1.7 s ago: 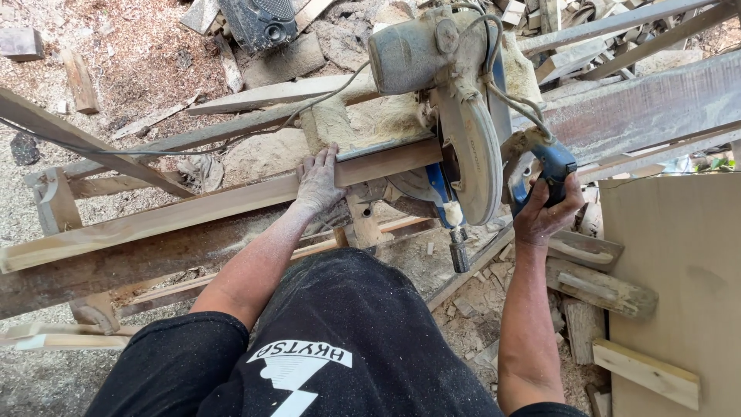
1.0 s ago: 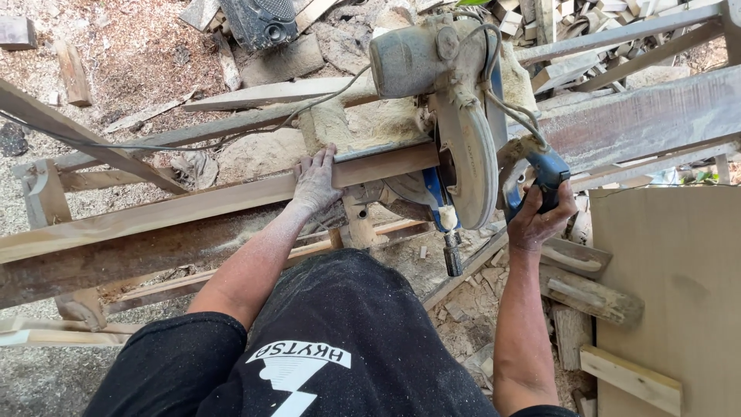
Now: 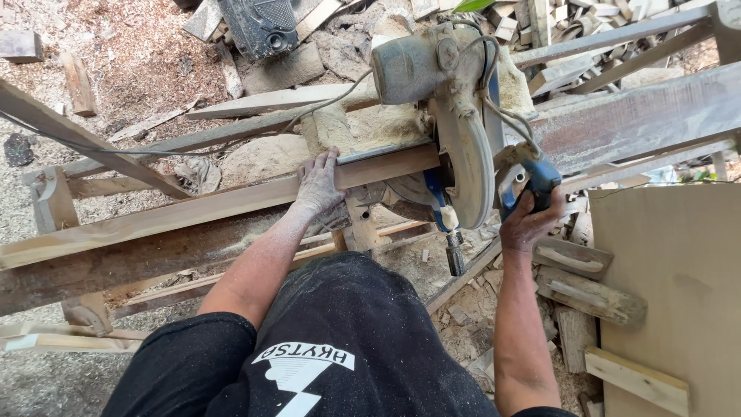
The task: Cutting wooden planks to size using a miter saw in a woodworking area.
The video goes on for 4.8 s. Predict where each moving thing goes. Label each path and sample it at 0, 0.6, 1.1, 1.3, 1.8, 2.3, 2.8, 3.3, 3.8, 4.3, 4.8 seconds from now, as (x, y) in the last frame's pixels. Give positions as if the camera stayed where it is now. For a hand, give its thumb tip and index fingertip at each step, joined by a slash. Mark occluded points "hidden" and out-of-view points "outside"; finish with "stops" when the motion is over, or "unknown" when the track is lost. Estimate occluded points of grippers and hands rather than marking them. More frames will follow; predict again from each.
miter saw head with blue handle: (463, 123) (459, 32) (456, 31) (456, 31) (456, 31) (456, 31) (456, 31) (456, 31) (456, 31) (451, 24) (459, 33)
long wooden plank: (226, 203) (211, 203) (209, 209) (208, 206) (291, 205) (402, 173) (470, 146) (547, 125) (567, 116) stops
left hand: (345, 198)/(334, 147) (255, 213)/(220, 179) (251, 218)/(223, 185) (249, 220)/(227, 186) (325, 216)/(312, 185) (228, 198)/(199, 191) (283, 194)/(286, 196) (372, 185)/(380, 170) (399, 193)/(396, 155) (398, 190)/(396, 151) (405, 186)/(396, 150)
right hand: (533, 192)/(558, 187) outside (446, 153)/(458, 151) (520, 126)/(523, 129) (499, 183)/(493, 185) (388, 215)/(388, 200) (433, 182)/(442, 160) (436, 178)/(465, 157) (461, 172)/(488, 151) outside outside

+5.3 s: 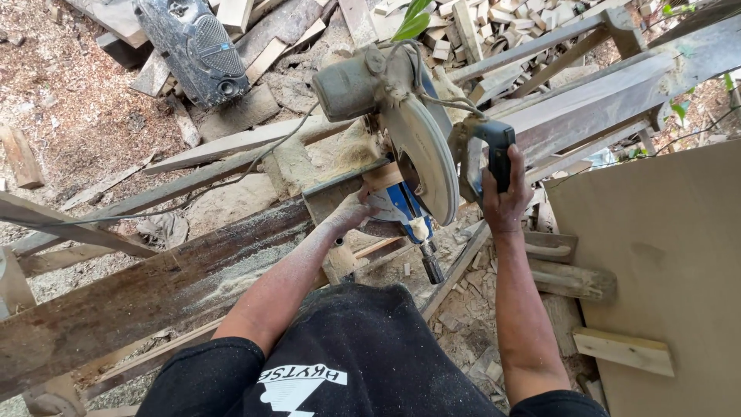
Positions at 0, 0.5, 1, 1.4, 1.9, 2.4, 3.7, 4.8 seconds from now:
miter saw head with blue handle: (415, 130) (416, 135) (415, 137) (414, 139) (412, 141) (418, 139) (411, 62) (411, 62)
long wooden plank: (515, 127) (519, 131) (516, 132) (517, 131) (516, 130) (528, 134) (544, 120) (360, 251)
left hand: (378, 213)/(371, 182) (377, 210)/(373, 184) (376, 211)/(367, 183) (377, 212)/(369, 185) (379, 212)/(368, 185) (375, 195)/(368, 185) (324, 269)/(321, 259) (232, 340)/(239, 327)
right hand: (488, 168)/(508, 144) (492, 184)/(512, 168) (491, 188)/(512, 174) (490, 192)/(511, 179) (486, 197)/(509, 188) (490, 185)/(513, 167) (518, 109)/(508, 122) (326, 272)/(323, 275)

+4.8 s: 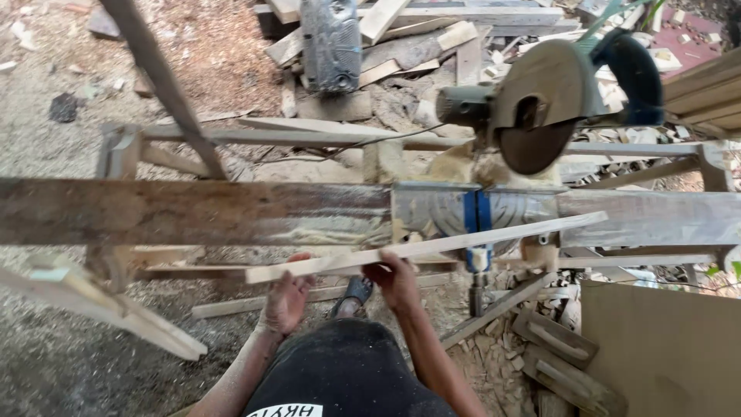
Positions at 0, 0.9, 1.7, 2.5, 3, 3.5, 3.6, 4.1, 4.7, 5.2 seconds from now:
long wooden plank: (428, 247) outside (89, 288) (113, 319) stops
long wooden plank: hidden outside outside outside outside outside outside (261, 236) (304, 206) (275, 194)
left hand: (290, 274)/(297, 267) outside (95, 292)/(48, 295) (3, 261)/outside outside outside outside (353, 272)/(360, 249) (302, 224)/(311, 191) (277, 216)/(275, 188)
right hand: (390, 252)/(384, 255) (288, 306)/(302, 303) (365, 317)/(369, 319) (330, 372)/(339, 367) (309, 345)/(317, 341) (244, 251)/(252, 240) (247, 246)/(281, 217) (437, 286)/(452, 267) (489, 262)/(494, 270) (487, 233)/(494, 222)

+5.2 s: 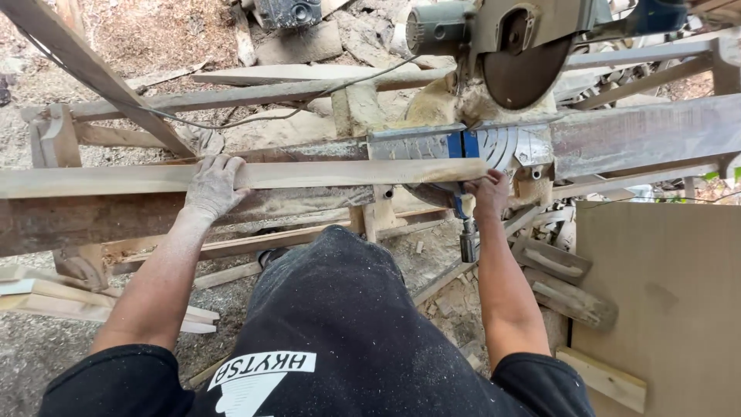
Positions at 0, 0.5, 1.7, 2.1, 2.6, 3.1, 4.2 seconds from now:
long wooden plank: (237, 176) (241, 164) (326, 201) (154, 77) (177, 127) (239, 187) (232, 170)
left hand: (250, 194)/(241, 162) (256, 184)/(242, 148) (324, 229)/(311, 189) (258, 15)/outside outside/(27, 26) (240, 165)/(239, 183) (257, 194)/(240, 159)
right hand: (479, 178)/(485, 165) (485, 171)/(491, 159) (533, 167)/(492, 164) (428, 139)/(407, 152) (384, 222)/(390, 206) (469, 170)/(470, 167) (477, 150)/(479, 151)

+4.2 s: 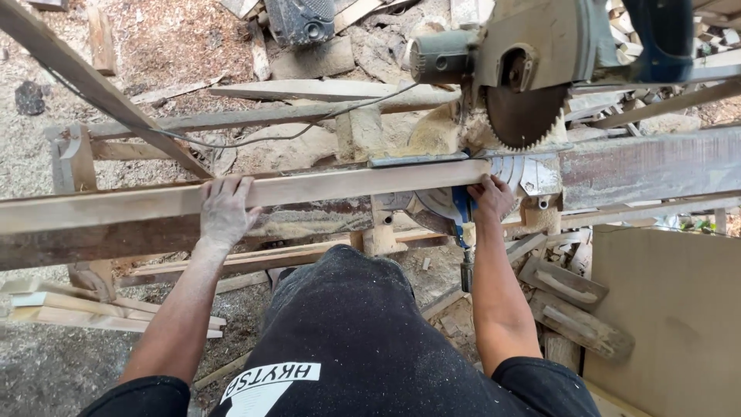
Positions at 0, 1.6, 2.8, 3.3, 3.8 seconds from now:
miter saw head with blue handle: (535, 56) hidden (525, 136) stops
long wooden plank: (237, 193) (243, 193) (262, 188) stops
left hand: (263, 214)/(248, 180) (365, 198)/(362, 164) stops

